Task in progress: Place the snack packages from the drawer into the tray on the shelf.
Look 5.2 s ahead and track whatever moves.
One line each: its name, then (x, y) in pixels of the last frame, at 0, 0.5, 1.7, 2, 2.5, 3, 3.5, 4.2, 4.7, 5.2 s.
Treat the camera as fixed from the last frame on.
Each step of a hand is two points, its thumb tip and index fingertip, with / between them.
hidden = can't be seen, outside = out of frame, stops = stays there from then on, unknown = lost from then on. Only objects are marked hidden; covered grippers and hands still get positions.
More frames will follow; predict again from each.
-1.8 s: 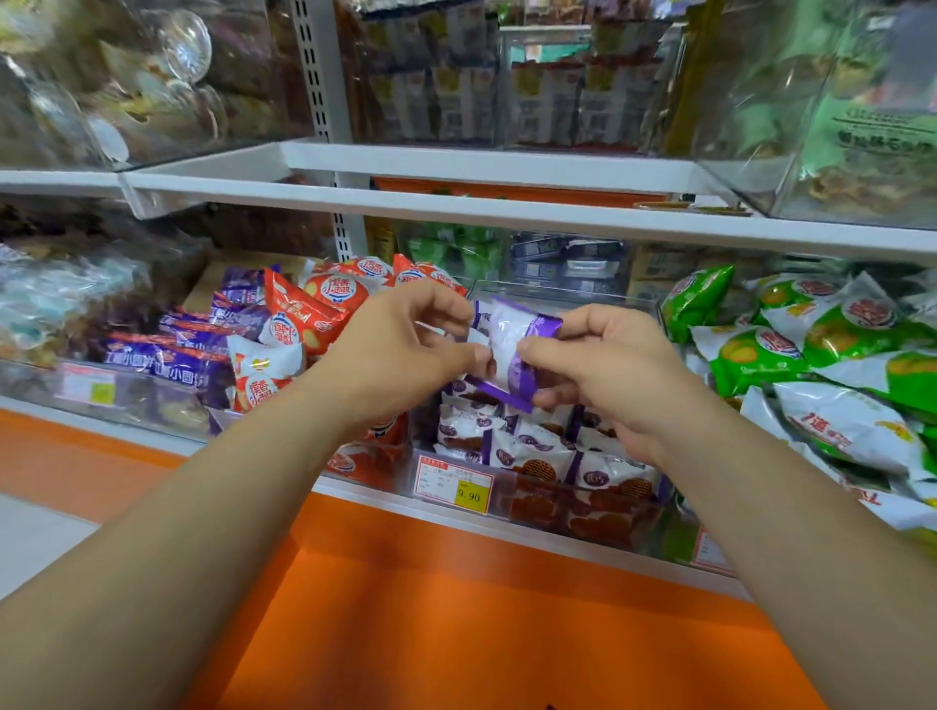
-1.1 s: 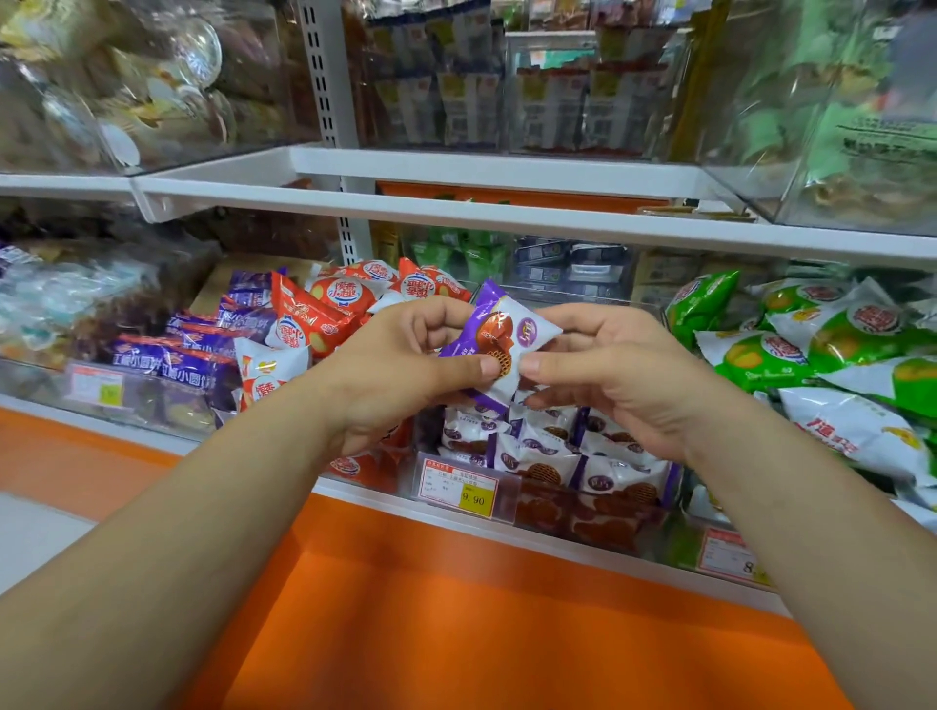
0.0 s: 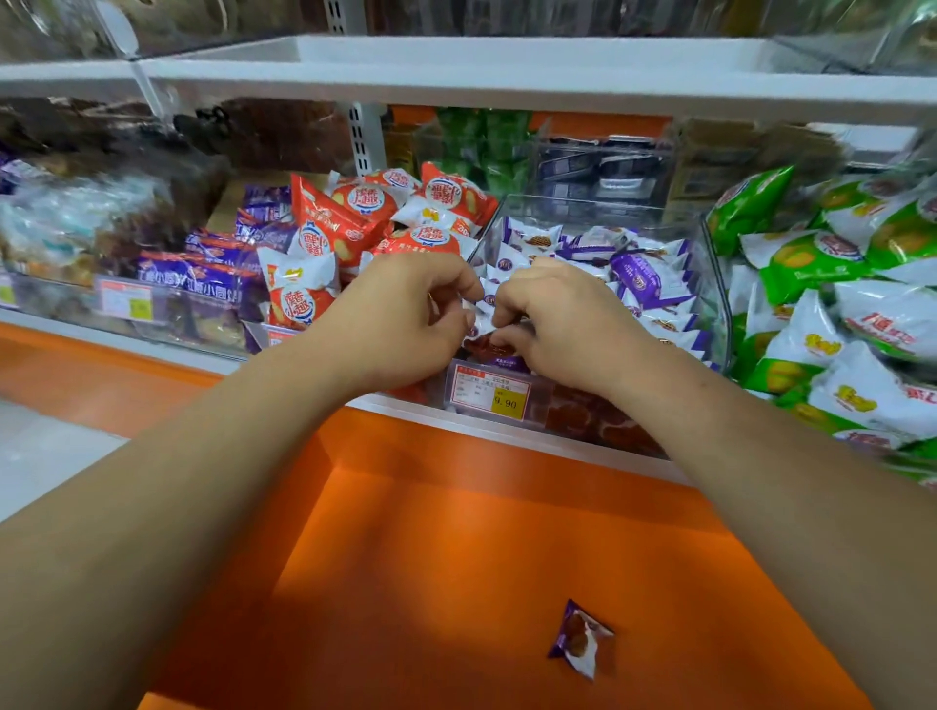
purple and white snack packet: (489, 328) (520, 351) (489, 357) (489, 357) hidden hidden hidden hidden hidden hidden
purple and white snack packet: (581, 638) (581, 638) (610, 616) (605, 585) (600, 302) (547, 270) (566, 268) (489, 331) (502, 326) (522, 315)
left hand: (463, 309)/(479, 301) (506, 387)/(504, 393) (624, 657)/(620, 627) (603, 609)/(625, 480) (567, 368)/(582, 323) (522, 322)/(531, 305) (563, 338)/(554, 298) (434, 301)/(456, 271) (472, 334)/(488, 271) (474, 343)/(470, 310)
right hand: (494, 336)/(506, 328) (518, 335)/(500, 332) (628, 601)/(639, 608) (569, 565)/(563, 545) (637, 313)/(579, 297) (559, 274)/(540, 289) (540, 255)/(560, 277) (488, 340)/(488, 315) (503, 328)/(504, 302) (517, 335)/(524, 307)

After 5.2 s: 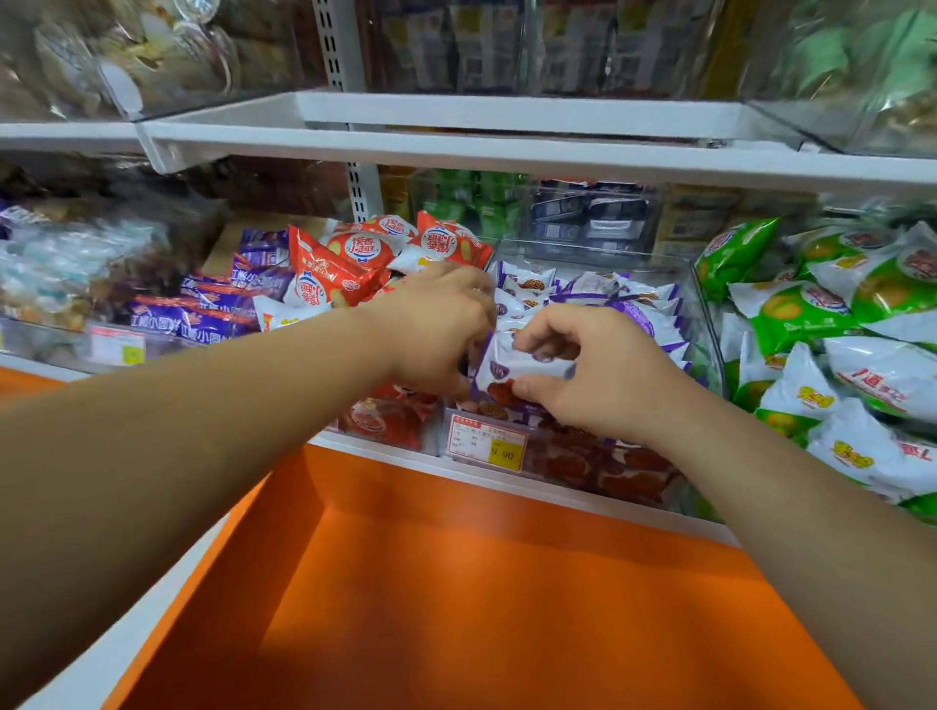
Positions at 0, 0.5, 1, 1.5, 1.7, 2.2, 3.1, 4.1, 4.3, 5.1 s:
purple and white snack packet: (520, 372) (490, 392) (494, 393) (487, 394) (490, 397) (492, 404) hidden hidden (500, 407) (500, 407)
purple and white snack packet: (644, 319) (644, 319) (644, 319) (644, 319) (644, 319) (644, 319) (644, 319) (630, 310) (635, 297) (694, 297)
left hand: (470, 392)/(466, 358) (455, 362)/(464, 358) (466, 362)/(462, 361) (477, 358)/(460, 358) (488, 366)/(488, 369) (477, 396)/(474, 395) (571, 420)/(574, 386) (554, 422)/(557, 387) (572, 363)/(572, 367) (615, 339)/(600, 351)
right hand: (514, 388)/(521, 361) (482, 396)/(493, 375) (488, 399)/(504, 385) (481, 418)/(505, 396) (481, 396)/(486, 379) (479, 400)/(485, 390) (639, 430)/(632, 407) (615, 320)/(641, 296) (616, 302)/(639, 275) (690, 284)/(714, 251)

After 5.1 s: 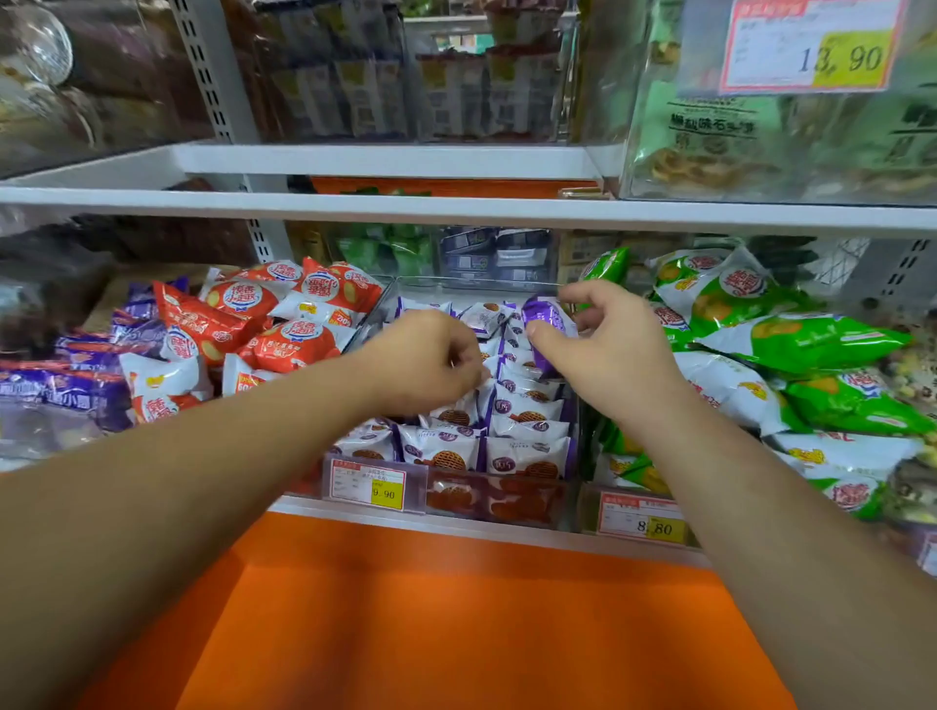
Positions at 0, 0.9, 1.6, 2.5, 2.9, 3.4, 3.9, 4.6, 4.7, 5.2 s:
purple and white snack packet: (546, 325) (545, 322) (565, 342) (489, 364) (511, 337) (475, 375) (450, 385) (437, 377) (446, 384) (426, 369)
purple and white snack packet: hidden hidden hidden (526, 461) (526, 461) (526, 461) (526, 461) (526, 461) (515, 459) (521, 365)
left hand: (483, 369)/(472, 381) (513, 473)/(510, 454) (517, 458)/(525, 442) (450, 480)/(451, 434) (464, 458)/(446, 421) (443, 480)/(451, 427) (429, 466)/(438, 440) (435, 395)/(427, 347) (439, 404)/(433, 357) (420, 381)/(416, 338)
right hand: (537, 314)/(561, 281) (525, 330)/(542, 278) (548, 353)/(554, 302) (454, 381)/(462, 331) (494, 333)/(492, 300) (478, 384)/(458, 316) (445, 407)/(446, 373) (529, 451)/(530, 436) (522, 458)/(527, 441) (527, 360)/(550, 357)

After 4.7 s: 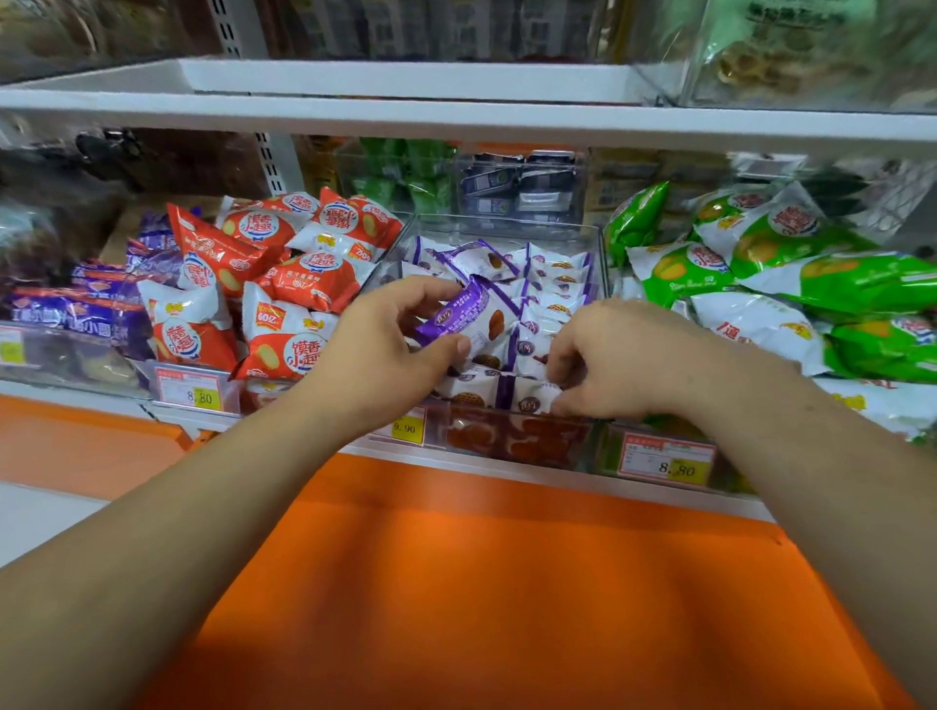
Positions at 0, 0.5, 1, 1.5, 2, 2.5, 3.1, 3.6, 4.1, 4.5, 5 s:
purple and white snack packet: (471, 318) (451, 299) (501, 305) (501, 315) (543, 335) (558, 343) (535, 373) (525, 397) (530, 397) (549, 402) (549, 402)
purple and white snack packet: (539, 397) (550, 300) hidden hidden hidden hidden (548, 301) (548, 301) (548, 301) (529, 290) (539, 305)
left hand: (464, 338)/(458, 290) (445, 312)/(441, 267) (490, 316)/(472, 276) (507, 298)/(517, 308) (522, 348)/(528, 313) (509, 351)/(520, 308) (489, 331)/(506, 294) (484, 343)/(509, 314) (487, 363)/(497, 360) (484, 356)/(479, 358) (500, 267)/(472, 238)
right hand: (545, 396)/(551, 380) (556, 296)/(581, 292) (531, 330)/(512, 277) (512, 379)/(524, 334) (569, 338)/(550, 288) (559, 369)/(564, 328) (542, 396)/(532, 377) (550, 396)/(528, 396) (549, 397)/(536, 393) (550, 298)/(542, 306) (529, 316)/(536, 287)

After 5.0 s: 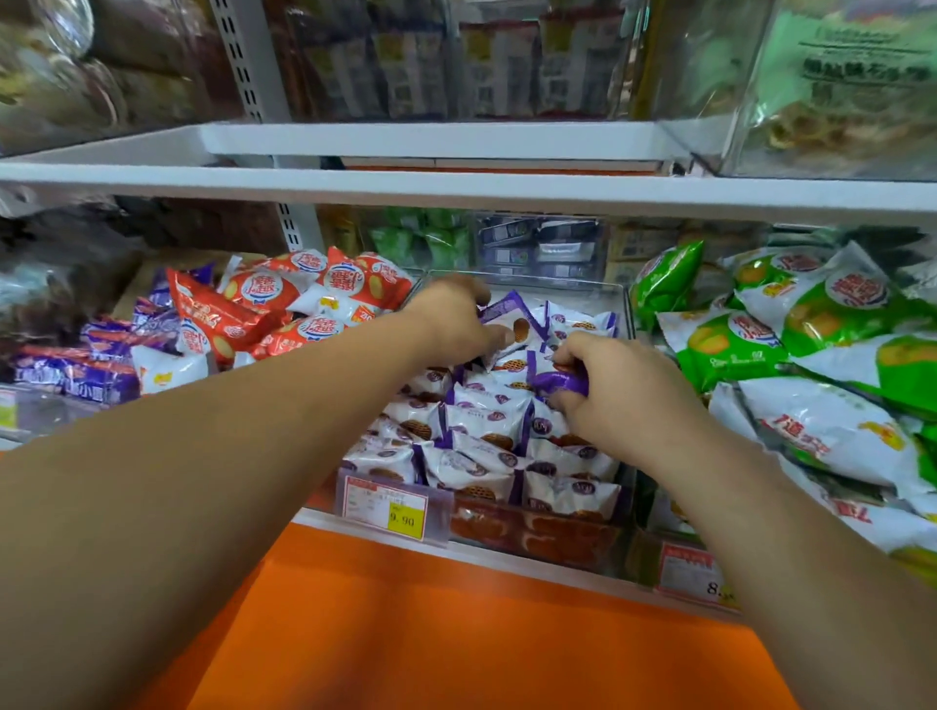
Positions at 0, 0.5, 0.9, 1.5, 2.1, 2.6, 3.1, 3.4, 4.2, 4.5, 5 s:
purple and white snack packet: (558, 378) (547, 330) (508, 356) (505, 355) (535, 347) (516, 354) (492, 361) (492, 362) (526, 362) (503, 377) (503, 377)
purple and white snack packet: (509, 324) (438, 316) (435, 384) (439, 371) (421, 324) (413, 376) (420, 383) (420, 390) (412, 388) (409, 386) (404, 388)
left hand: (515, 331)/(486, 297) (448, 341)/(435, 331) (393, 388)/(431, 357) (429, 391)/(417, 319) (425, 334)/(420, 267) (393, 385)/(422, 355) (419, 395)/(421, 365) (424, 409)/(438, 375) (409, 402)/(401, 373) (407, 397)/(394, 376) (418, 404)/(429, 370)
right hand: (547, 389)/(554, 355) (525, 333)/(543, 309) (488, 344)/(501, 326) (491, 378)/(485, 337) (514, 351)/(533, 315) (499, 366)/(514, 335) (476, 371)/(490, 337) (478, 372)/(490, 339) (501, 335)/(520, 316) (455, 342)/(449, 340) (448, 368)/(450, 370)

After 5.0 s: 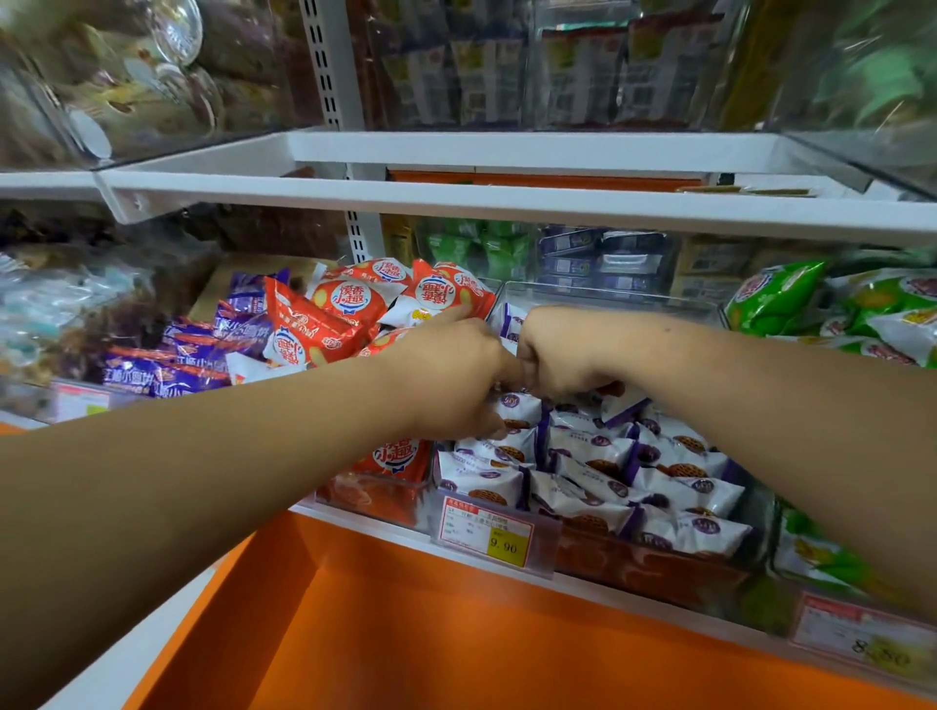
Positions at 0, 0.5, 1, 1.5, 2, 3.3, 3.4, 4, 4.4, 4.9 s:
purple and white snack packet: (618, 400) (618, 400) (618, 400) hidden hidden (624, 342) (623, 343) (646, 315) (664, 298) (589, 295)
left hand: (515, 424)/(523, 389) (514, 415)/(508, 391) (500, 386)/(502, 377) (511, 400)/(501, 392) (495, 378)/(508, 385) (511, 362)/(520, 360) (523, 354)/(524, 358) (522, 348)/(525, 342) (543, 324)/(546, 320) (581, 312)/(586, 293)
right hand: (538, 387)/(539, 388) (529, 380)/(543, 377) (531, 378)/(539, 388) (530, 409)/(538, 403) (580, 344)/(542, 341) (636, 348)/(610, 312) (635, 351)/(608, 312) (663, 328)/(640, 288) (670, 331)/(654, 281) (648, 278)/(630, 264)

